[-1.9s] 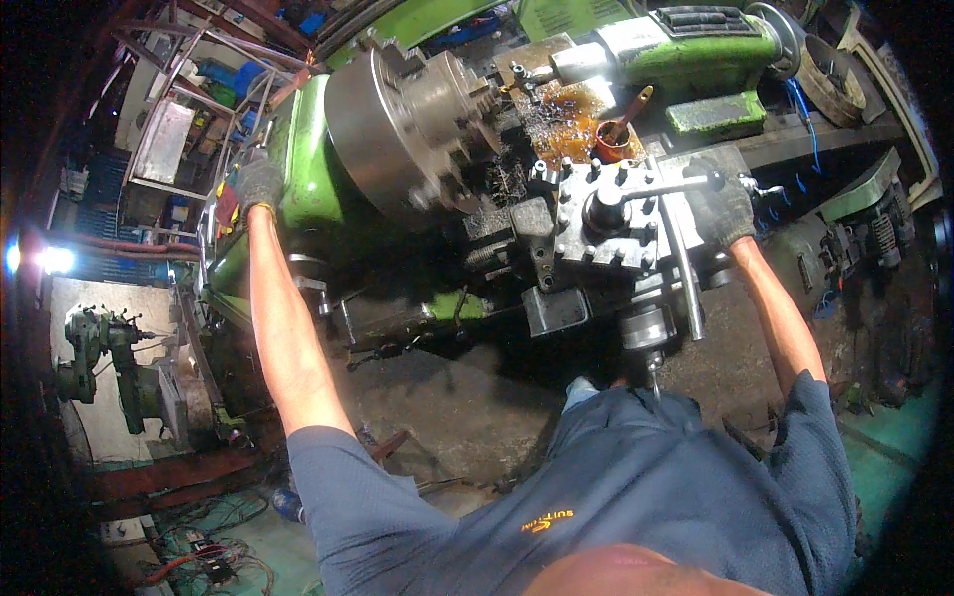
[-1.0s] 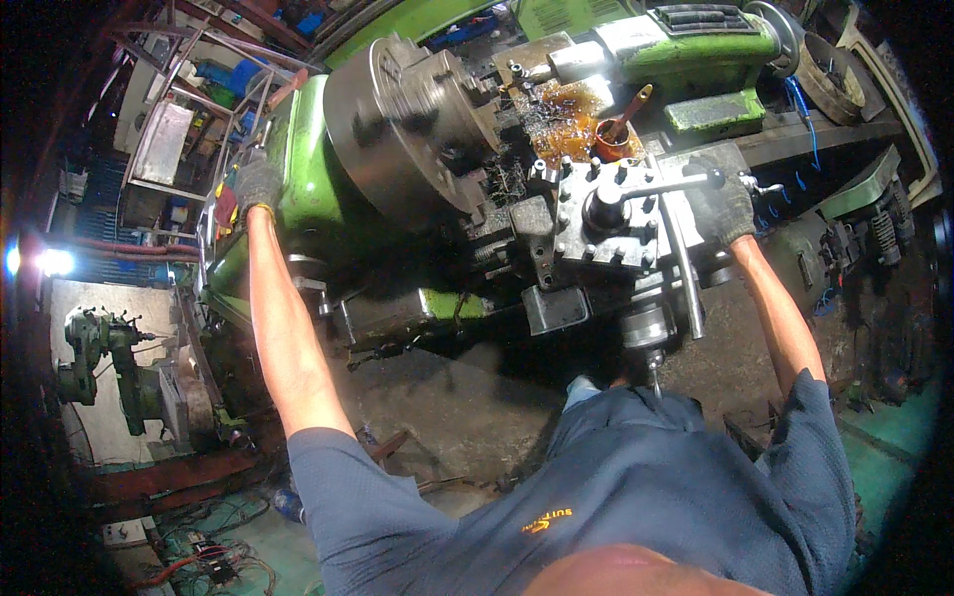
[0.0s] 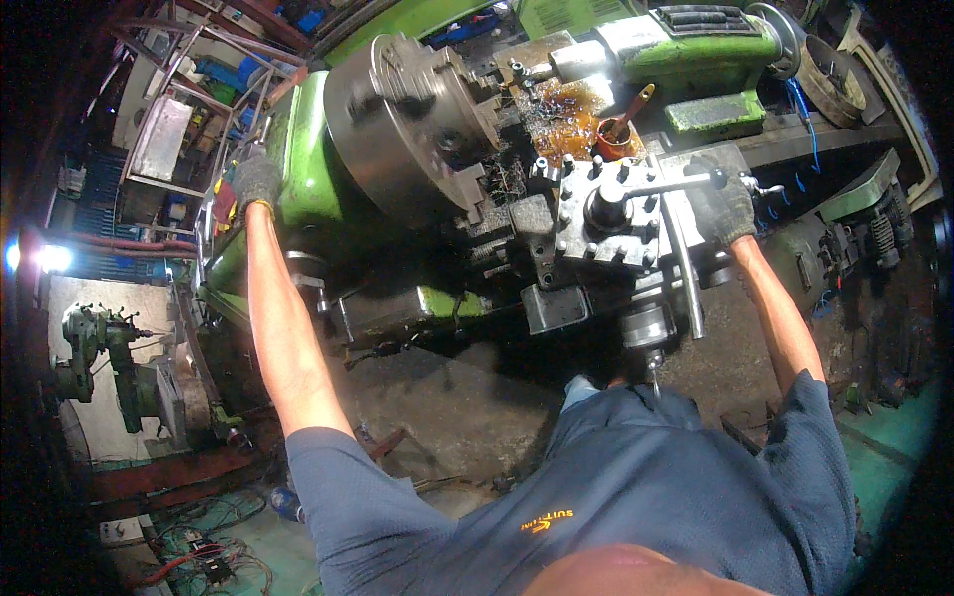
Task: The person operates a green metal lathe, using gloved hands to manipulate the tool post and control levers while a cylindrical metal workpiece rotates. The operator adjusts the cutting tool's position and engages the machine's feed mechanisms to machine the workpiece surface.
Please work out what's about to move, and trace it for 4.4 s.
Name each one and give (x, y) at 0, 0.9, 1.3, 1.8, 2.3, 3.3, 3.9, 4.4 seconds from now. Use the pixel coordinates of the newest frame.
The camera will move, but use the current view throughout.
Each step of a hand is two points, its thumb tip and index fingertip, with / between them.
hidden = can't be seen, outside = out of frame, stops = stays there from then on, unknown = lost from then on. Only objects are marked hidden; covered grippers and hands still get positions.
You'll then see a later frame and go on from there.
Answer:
left hand: (267, 166)/(264, 170) (267, 165)/(264, 170) (269, 155)/(265, 158) (267, 154)/(264, 151) (268, 154)/(264, 151) (269, 154)/(265, 151) (269, 154)/(263, 153) (380, 275)/(362, 265)

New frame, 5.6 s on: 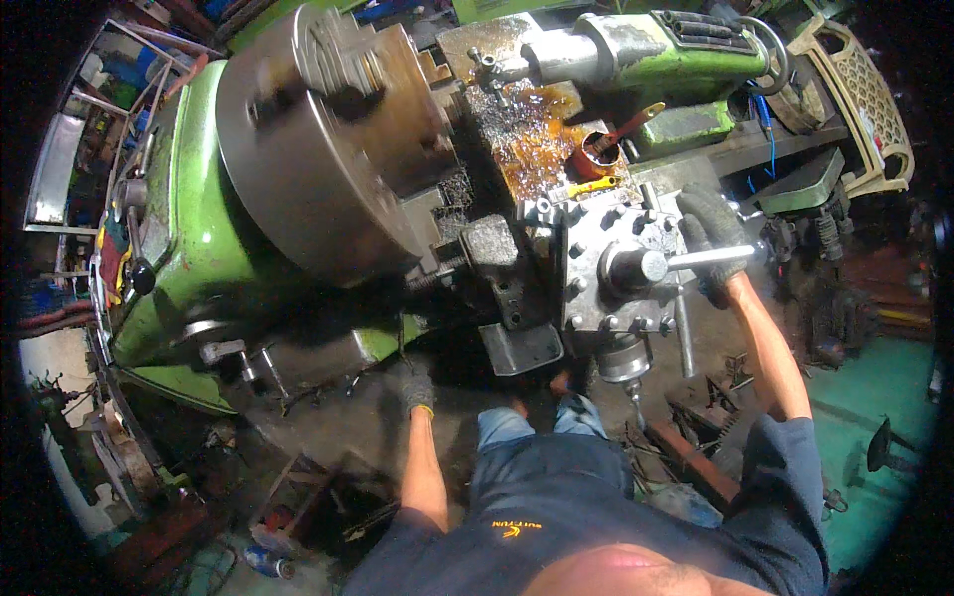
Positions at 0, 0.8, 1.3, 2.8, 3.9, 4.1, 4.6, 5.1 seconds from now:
thin bent control lever with black knob: (402, 343) (418, 349) (419, 350) hidden (450, 362) stops
left hand: (422, 361)/(415, 361) (446, 371)/(436, 370) (455, 382)/(435, 371) (629, 230)/(615, 225) (645, 237)/(632, 226) (644, 234)/(632, 229) (671, 237)/(658, 229) (663, 216)/(656, 227)
right hand: (690, 222)/(688, 199) (691, 222)/(691, 201) (686, 222)/(685, 200) (665, 217)/(669, 199) (670, 219)/(672, 199) (672, 219)/(673, 199) (665, 232)/(665, 208) (668, 252)/(666, 226)

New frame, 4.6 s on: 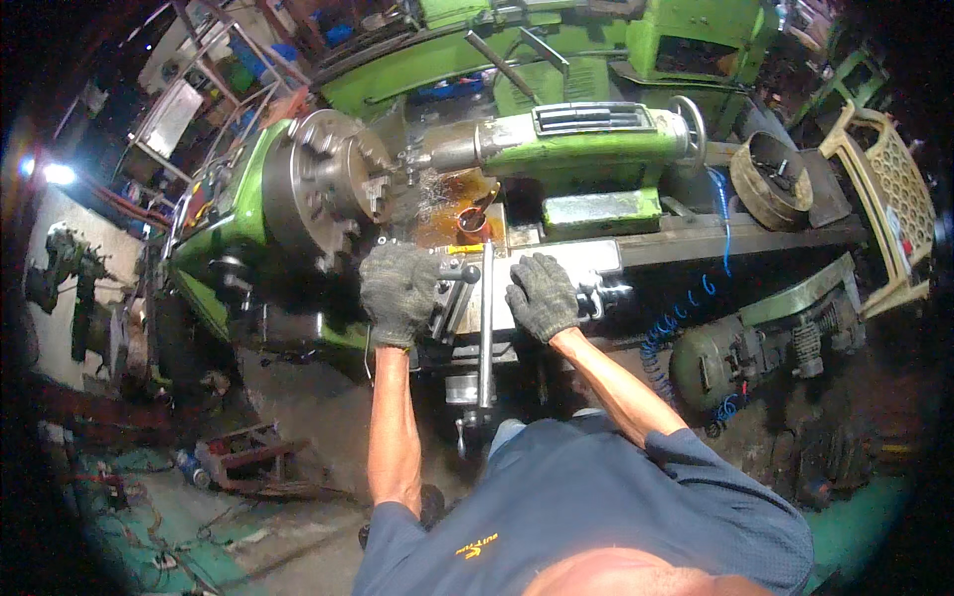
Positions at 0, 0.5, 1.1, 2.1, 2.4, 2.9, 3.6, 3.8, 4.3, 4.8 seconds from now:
left hand: (430, 263)/(430, 260) (470, 262)/(461, 269) (479, 262)/(463, 265) (474, 259)/(463, 268) (453, 272)/(431, 270) (460, 260)/(445, 267) (465, 259)/(461, 271) (468, 257)/(465, 270) (462, 258)/(457, 272) (462, 262)/(456, 274)
right hand: (512, 289)/(518, 270) (510, 306)/(509, 283) (509, 311)/(506, 287) (508, 310)/(506, 289) (502, 314)/(501, 291) (496, 316)/(495, 290) (504, 313)/(504, 289) stops

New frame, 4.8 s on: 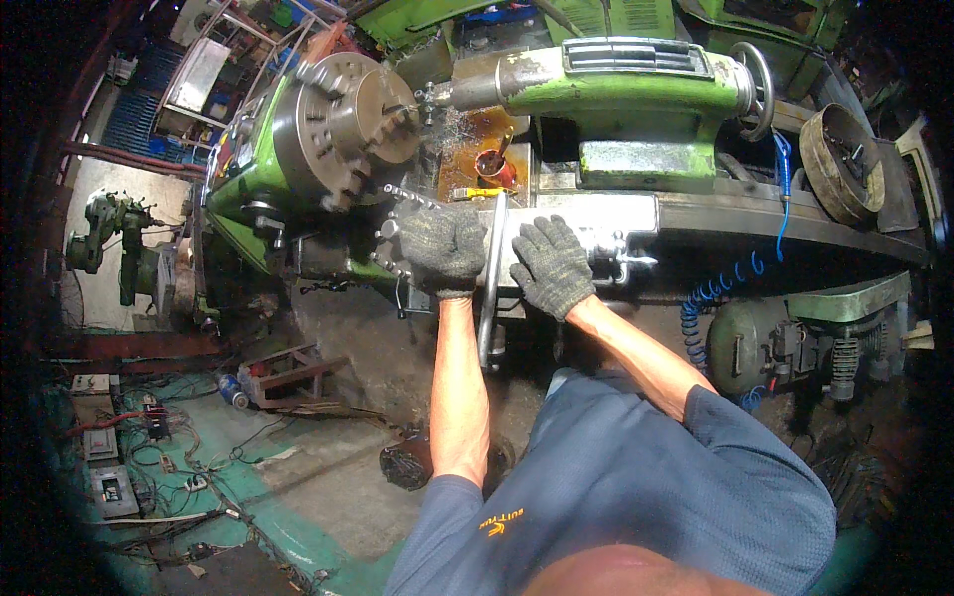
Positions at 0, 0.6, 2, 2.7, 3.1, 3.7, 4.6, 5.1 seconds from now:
metal tailstock handwheel: (753, 91) (753, 91) (753, 91) (753, 91) (753, 91) (753, 91) (765, 87) (779, 83)
left hand: (467, 216)/(462, 227) (464, 213)/(458, 228) (470, 218)/(461, 226) (461, 214)/(459, 227) (460, 210)/(463, 226) (466, 216)/(455, 222) (486, 202)/(473, 215) (497, 210)/(479, 211)
right hand: (518, 268)/(521, 242) (518, 268)/(520, 243) (518, 268)/(520, 242) (517, 269)/(520, 242) (518, 268)/(521, 242) (520, 268)/(521, 241) (765, 87)/(787, 75) (762, 70)/(773, 79)

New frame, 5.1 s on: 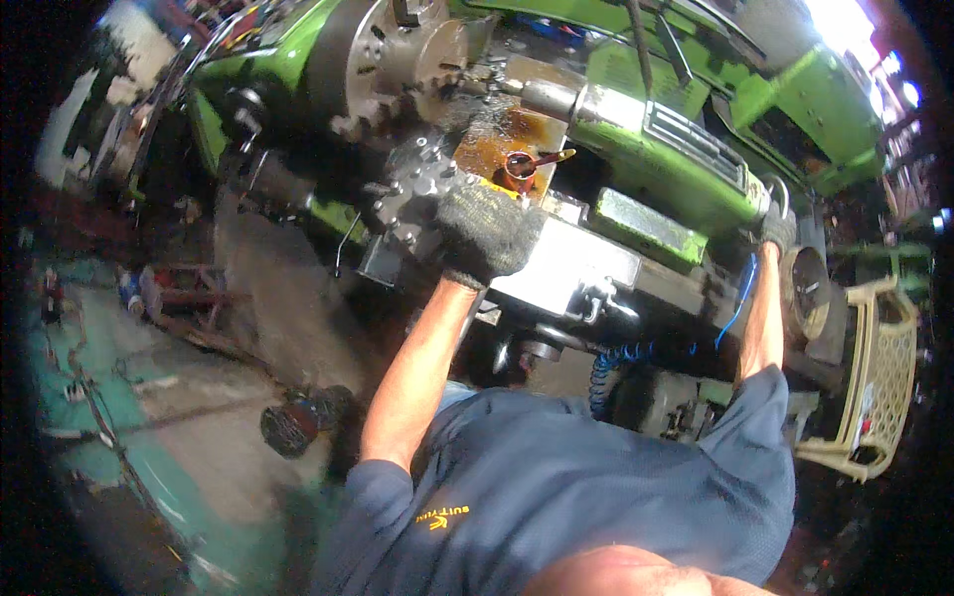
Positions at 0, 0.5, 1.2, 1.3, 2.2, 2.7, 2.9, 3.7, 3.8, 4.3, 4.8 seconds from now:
metal tailstock handwheel: (777, 210) (770, 214) (777, 216) (785, 228) (787, 235) (787, 236) (786, 233) hidden hidden hidden hidden
left hand: (532, 217)/(512, 210) (530, 244)/(517, 243) (531, 276)/(536, 271) (530, 274)/(532, 272) (532, 274)/(531, 267) (531, 276)/(526, 269) stops
right hand: (768, 194)/(771, 203) (777, 218)/(781, 222) (783, 220)/(791, 221) (790, 235)/(797, 239) (791, 248)/(794, 248) (795, 243)/(799, 243) (795, 239)/(800, 242) unknown

